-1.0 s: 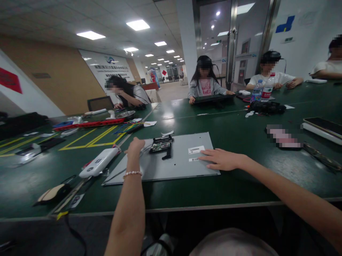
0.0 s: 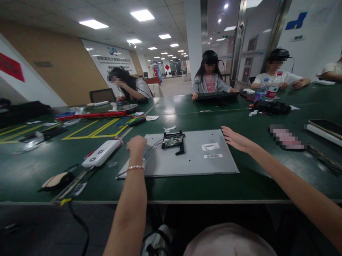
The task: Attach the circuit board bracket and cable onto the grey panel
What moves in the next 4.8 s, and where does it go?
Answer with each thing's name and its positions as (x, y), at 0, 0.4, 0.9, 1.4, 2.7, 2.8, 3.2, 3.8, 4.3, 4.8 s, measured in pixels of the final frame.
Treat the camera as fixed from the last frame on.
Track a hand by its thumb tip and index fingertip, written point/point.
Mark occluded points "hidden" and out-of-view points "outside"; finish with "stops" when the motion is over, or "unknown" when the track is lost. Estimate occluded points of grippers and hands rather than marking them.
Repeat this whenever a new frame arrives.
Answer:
grey metal panel: (182, 153) (190, 153) (200, 153) (210, 153) (217, 154) (217, 154) (217, 154) (216, 155) stops
black circuit board bracket: (173, 141) (173, 141) (173, 141) (173, 141) (173, 141) (173, 141) (173, 141) (209, 141) (215, 144) (217, 146)
left hand: (146, 138)/(141, 141) (149, 142)/(147, 142) (158, 141)/(156, 141) (168, 140)/(165, 145) (176, 138)/(170, 146) (176, 138)/(170, 146) (180, 132)/(176, 133) (202, 150)/(199, 130) (208, 155)/(206, 131) (207, 159)/(206, 132)
right hand: (223, 130)/(221, 126) (228, 127)/(227, 124) (233, 127)/(236, 122) (239, 131)/(244, 122) (245, 135)/(247, 129) (245, 136)/(246, 130) (245, 136)/(246, 131) (243, 137)/(244, 130) (225, 141)/(221, 127) (225, 155)/(217, 132)

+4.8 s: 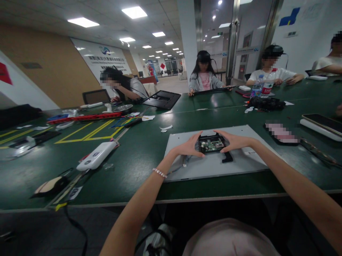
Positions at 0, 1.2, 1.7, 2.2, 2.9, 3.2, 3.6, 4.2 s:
short white tape strip: (164, 131) (164, 131) hidden hidden hidden (195, 126) (208, 130) (210, 128)
left hand: (204, 158)/(203, 131) (199, 157)/(200, 133) (166, 134)/(167, 127) (165, 131)/(164, 131) (164, 127)/(167, 126) (191, 128)/(196, 127) (202, 135)/(206, 130) (205, 143)/(202, 126)
right hand: (222, 153)/(213, 130) (219, 152)/(212, 131) (219, 152)/(212, 131) (219, 151)/(212, 130) (219, 151)/(211, 131) (216, 144)/(211, 127) (210, 133)/(206, 129) (211, 129)/(208, 129)

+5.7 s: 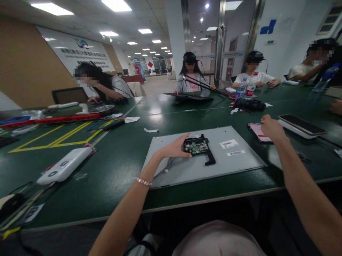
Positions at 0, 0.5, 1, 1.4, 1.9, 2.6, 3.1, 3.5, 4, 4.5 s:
long white tape strip: (151, 130) (151, 130) (151, 130) (151, 130) (151, 130) (151, 130) (151, 130) (147, 130) (170, 134) (181, 137)
left hand: (191, 157)/(190, 132) (191, 157)/(190, 133) (191, 157)/(190, 133) (191, 157)/(190, 133) (191, 158)/(190, 134) (160, 136)/(161, 135) (161, 135)/(161, 132) (161, 135)/(159, 133) (169, 133)/(175, 130) (176, 143)/(183, 129)
right hand: (262, 123)/(260, 119) (266, 127)/(263, 125) (272, 124)/(269, 118) (274, 123)/(272, 118) (253, 117)/(252, 114) (244, 122)/(240, 118) (225, 128)/(220, 125) (224, 131)/(220, 127) (212, 131)/(207, 124) (185, 140)/(180, 136)

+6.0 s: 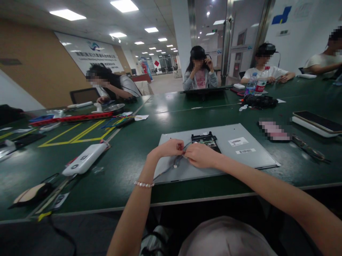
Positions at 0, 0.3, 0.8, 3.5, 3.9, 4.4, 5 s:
grey metal panel: (205, 151) (205, 151) (205, 151) (199, 152) (187, 154) (177, 155) (168, 156)
grey cable: (177, 158) (177, 159) (123, 167) stops
long white tape strip: (184, 150) (185, 154) (185, 154) (137, 161) stops
left hand: (182, 153)/(182, 152) (184, 153)/(181, 152) (180, 152)/(179, 152) (169, 135)/(163, 134) (169, 134)/(163, 131) (166, 136)/(158, 136) (158, 135)/(149, 137)
right hand: (189, 159)/(189, 160) (188, 169)/(189, 164) (187, 172)/(192, 169) (231, 129)/(230, 126) (216, 140)/(215, 135) (205, 150)/(204, 143) (196, 161)/(191, 146)

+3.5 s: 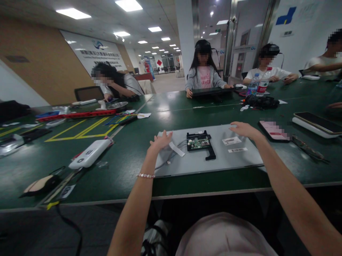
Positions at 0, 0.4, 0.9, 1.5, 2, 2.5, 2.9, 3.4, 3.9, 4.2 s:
grey metal panel: (200, 150) (187, 151) (178, 152) (170, 153) (166, 153) stops
black circuit board bracket: (199, 142) (199, 142) (199, 142) (199, 142) (199, 142) (199, 142) (163, 145) (162, 147) (161, 146) (159, 144)
left hand: (171, 133)/(165, 132) (171, 132)/(165, 129) (168, 134)/(161, 133) (161, 132)/(152, 134) (158, 130)/(149, 134) (157, 130)/(149, 133) (177, 138)/(168, 134) (174, 142)/(167, 139) (173, 141)/(165, 138) (171, 138)/(162, 136)
right hand: (231, 128)/(231, 125) (217, 138)/(216, 134) (206, 147)/(204, 141) (197, 157)/(192, 143) unknown

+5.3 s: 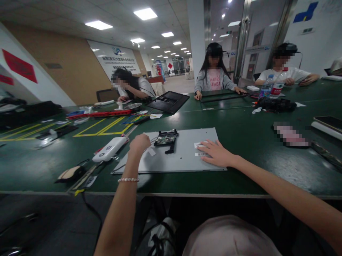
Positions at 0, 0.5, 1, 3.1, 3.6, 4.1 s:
long white tape strip: (151, 151) (151, 150) (165, 125) (167, 129) stops
left hand: (150, 144)/(149, 145) (150, 145)/(149, 146) (160, 125)/(161, 124) (143, 149)/(142, 146) (118, 159)/(120, 156) (127, 149)/(126, 152)

